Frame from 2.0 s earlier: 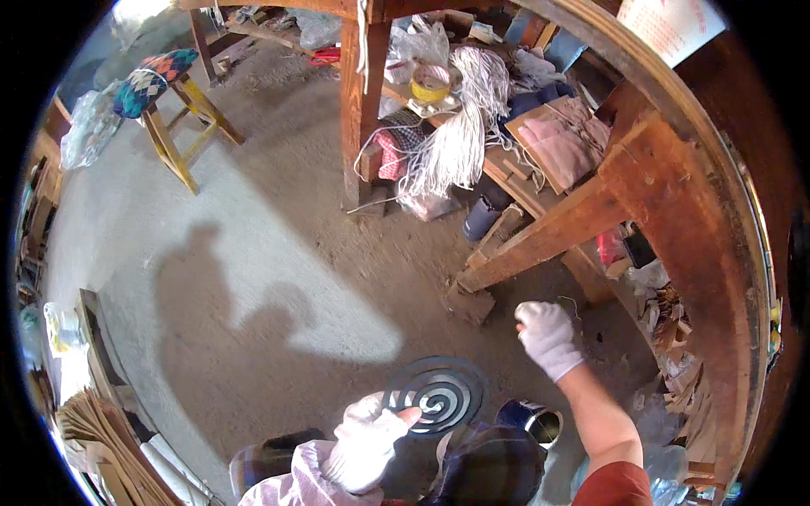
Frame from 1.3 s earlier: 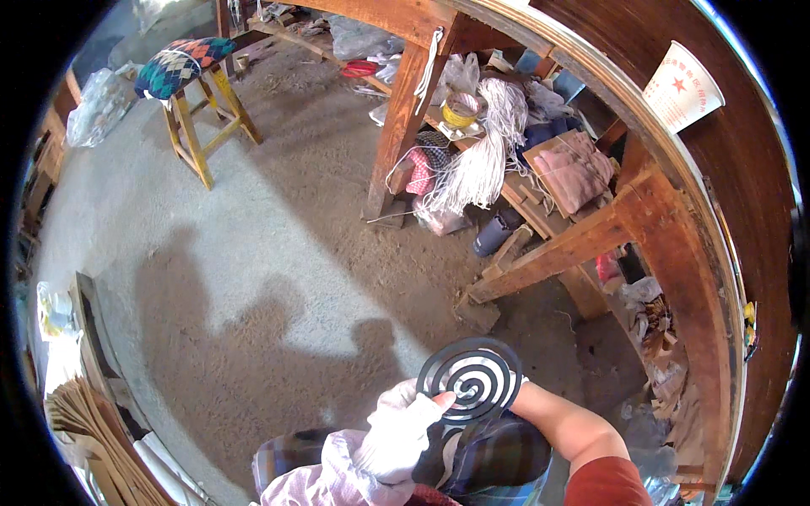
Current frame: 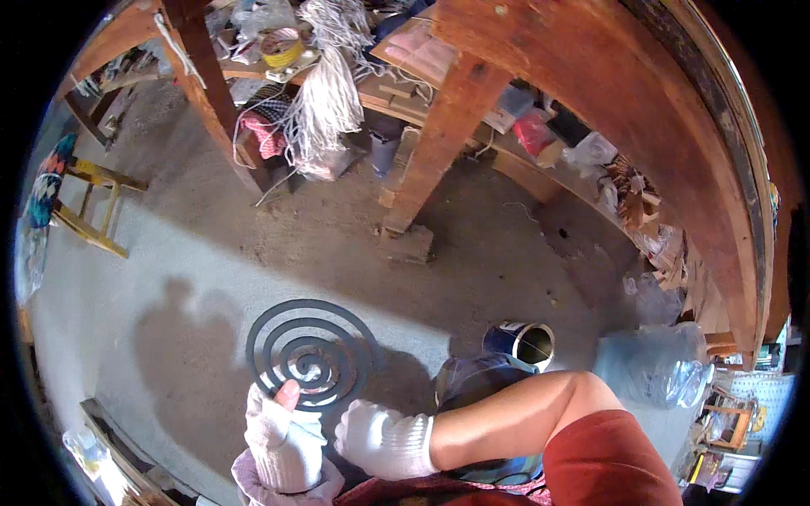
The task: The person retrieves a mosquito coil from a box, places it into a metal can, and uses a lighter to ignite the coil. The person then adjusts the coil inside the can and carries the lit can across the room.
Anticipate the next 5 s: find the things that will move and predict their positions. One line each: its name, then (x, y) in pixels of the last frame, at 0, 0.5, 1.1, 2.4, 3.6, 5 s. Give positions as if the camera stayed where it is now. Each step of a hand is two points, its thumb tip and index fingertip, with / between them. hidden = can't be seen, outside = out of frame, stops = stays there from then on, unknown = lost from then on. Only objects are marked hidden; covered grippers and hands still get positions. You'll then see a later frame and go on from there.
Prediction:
black spiral mosquito coil: (310, 357) (314, 358) (321, 355) (320, 360) (322, 498) (177, 253)
left hand: (280, 384)/(283, 364) (280, 388)/(284, 361) (298, 383)/(299, 371) (301, 385)/(309, 375) outside (172, 283)/(163, 305)
right hand: (369, 454)/(364, 445) (374, 459)/(371, 453) (375, 464)/(371, 454) (379, 467)/(368, 449) outside (334, 118)/(330, 121)

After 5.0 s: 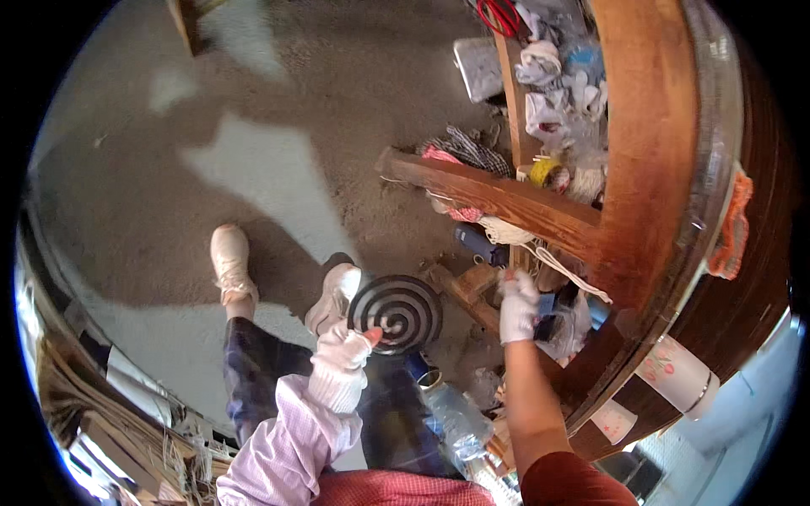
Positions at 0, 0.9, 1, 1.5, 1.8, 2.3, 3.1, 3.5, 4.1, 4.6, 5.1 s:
black spiral mosquito coil: (395, 315) (387, 291) (385, 294) (397, 311) (412, 274) (429, 308) (427, 263) (447, 250) (411, 237) (222, 252) hidden
left hand: (372, 329)/(360, 345) (359, 295)/(351, 314) (359, 297)/(354, 309) (384, 317)/(360, 313) (404, 292)/(388, 264) (410, 310)/(406, 299) (424, 275)/(409, 265) (430, 252)/(424, 241) (388, 245)/(387, 233) (202, 268)/(211, 262) unknown
right hand: (508, 280)/(505, 272) (597, 194)/(618, 206) (587, 200)/(605, 205) (580, 202)/(595, 205) (582, 215)/(596, 219) (579, 233)/(590, 238) (578, 203)/(587, 205) (559, 245)/(559, 236) (382, 308)/(383, 284) (376, 327)/(372, 306) unknown

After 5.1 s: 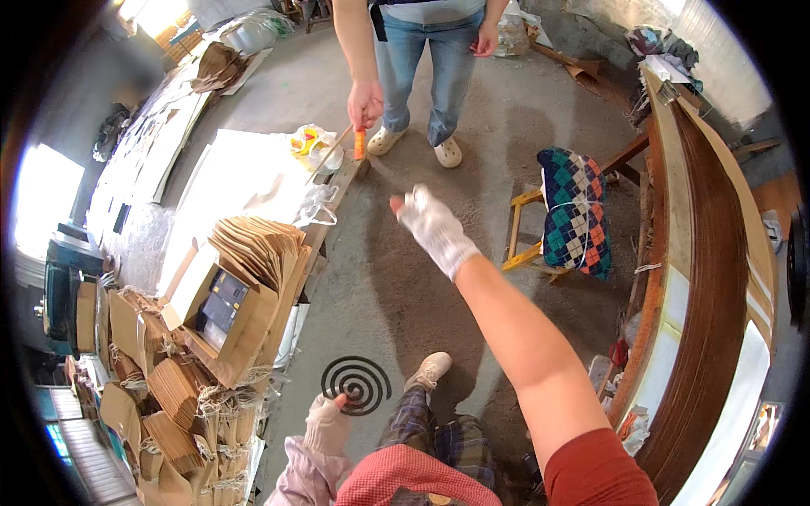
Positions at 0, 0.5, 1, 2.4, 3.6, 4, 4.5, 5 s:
black spiral mosquito coil: (356, 386) (363, 385) (421, 365) outside outside outside outside outside
orange lighter: (359, 144) (412, 170) (545, 350) outside outside outside stops
left hand: (341, 394)/(346, 390) (344, 395)/(352, 389) (396, 365)/(400, 369) outside outside outside outside outside
right hand: (396, 206)/(408, 204) (415, 177)/(410, 178) (543, 368)/(547, 352) outside outside outside outside outside

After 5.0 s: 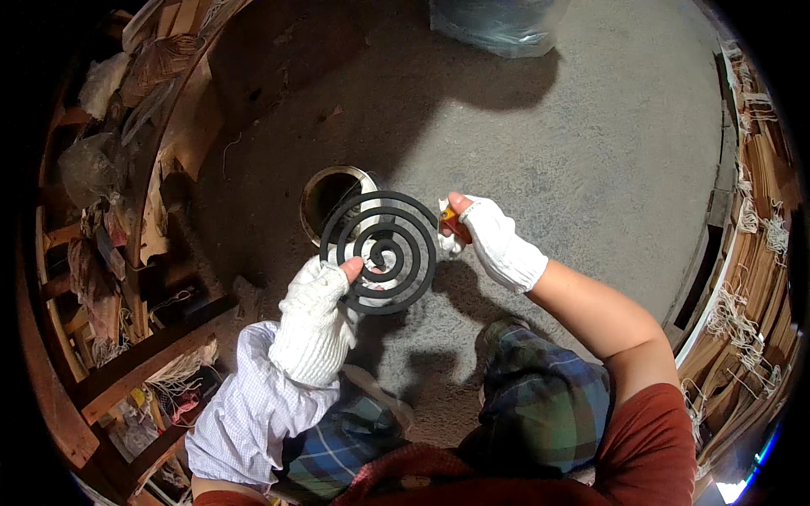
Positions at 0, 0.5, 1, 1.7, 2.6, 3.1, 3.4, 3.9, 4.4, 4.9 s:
orange lighter: (454, 223) (453, 233) (450, 237) (449, 232) (444, 235) (451, 234) (456, 230) (468, 234) (449, 242) (449, 243)
left hand: (349, 262)/(360, 251) (355, 269)/(365, 255) (357, 271)/(366, 259) (352, 270)/(361, 260) (346, 269)/(353, 255) (349, 273)/(356, 261) (349, 273)/(355, 270) (354, 277)/(360, 270) stops
right hand: (451, 192)/(442, 225) (451, 207)/(437, 235) (448, 211)/(437, 241) (443, 201)/(429, 235) (443, 230)/(424, 224) (451, 201)/(435, 238) (449, 212)/(439, 236) (462, 191)/(456, 237) (451, 208)/(443, 250) (449, 213)/(439, 248)

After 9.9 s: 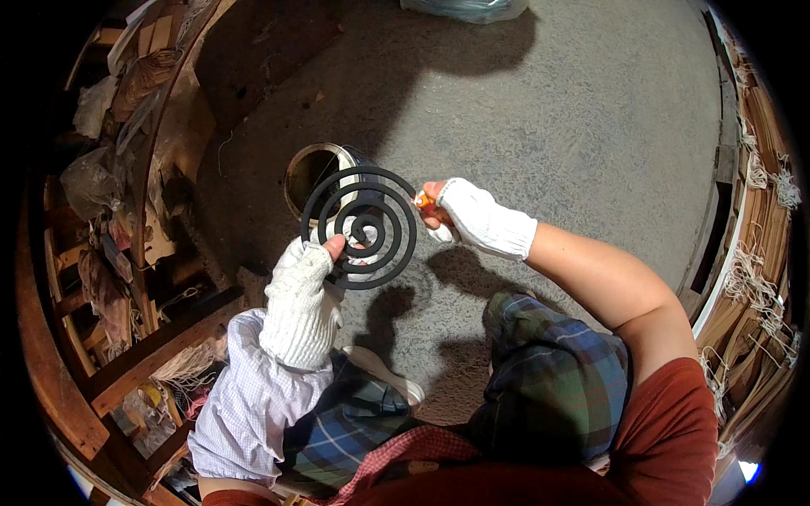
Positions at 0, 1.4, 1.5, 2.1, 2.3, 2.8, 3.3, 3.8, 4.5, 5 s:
black spiral mosquito coil: (359, 228) (362, 230) (362, 230) (358, 229) (358, 229) (361, 238) (371, 302) (312, 229) (255, 250) (311, 206)
orange lighter: (429, 206) (430, 204) (430, 204) (426, 207) (426, 207) (435, 202) (437, 205) (431, 189) (454, 189) (368, 233)
left hand: (333, 237)/(338, 231) (336, 240)/(343, 233) (336, 240)/(343, 234) (333, 239)/(338, 231) (334, 240)/(339, 232) (325, 251)/(349, 230) (315, 306)/(353, 266) (264, 248)/(292, 224) (231, 256)/(240, 248) (287, 217)/(300, 206)
right hand: (423, 184)/(418, 211) (422, 180)/(421, 214) (422, 181)/(420, 214) (420, 183)/(419, 216) (419, 183)/(420, 217) (420, 175)/(427, 211) (426, 180)/(436, 218) (432, 192)/(433, 206) (465, 197)/(461, 196) (370, 241)/(364, 230)

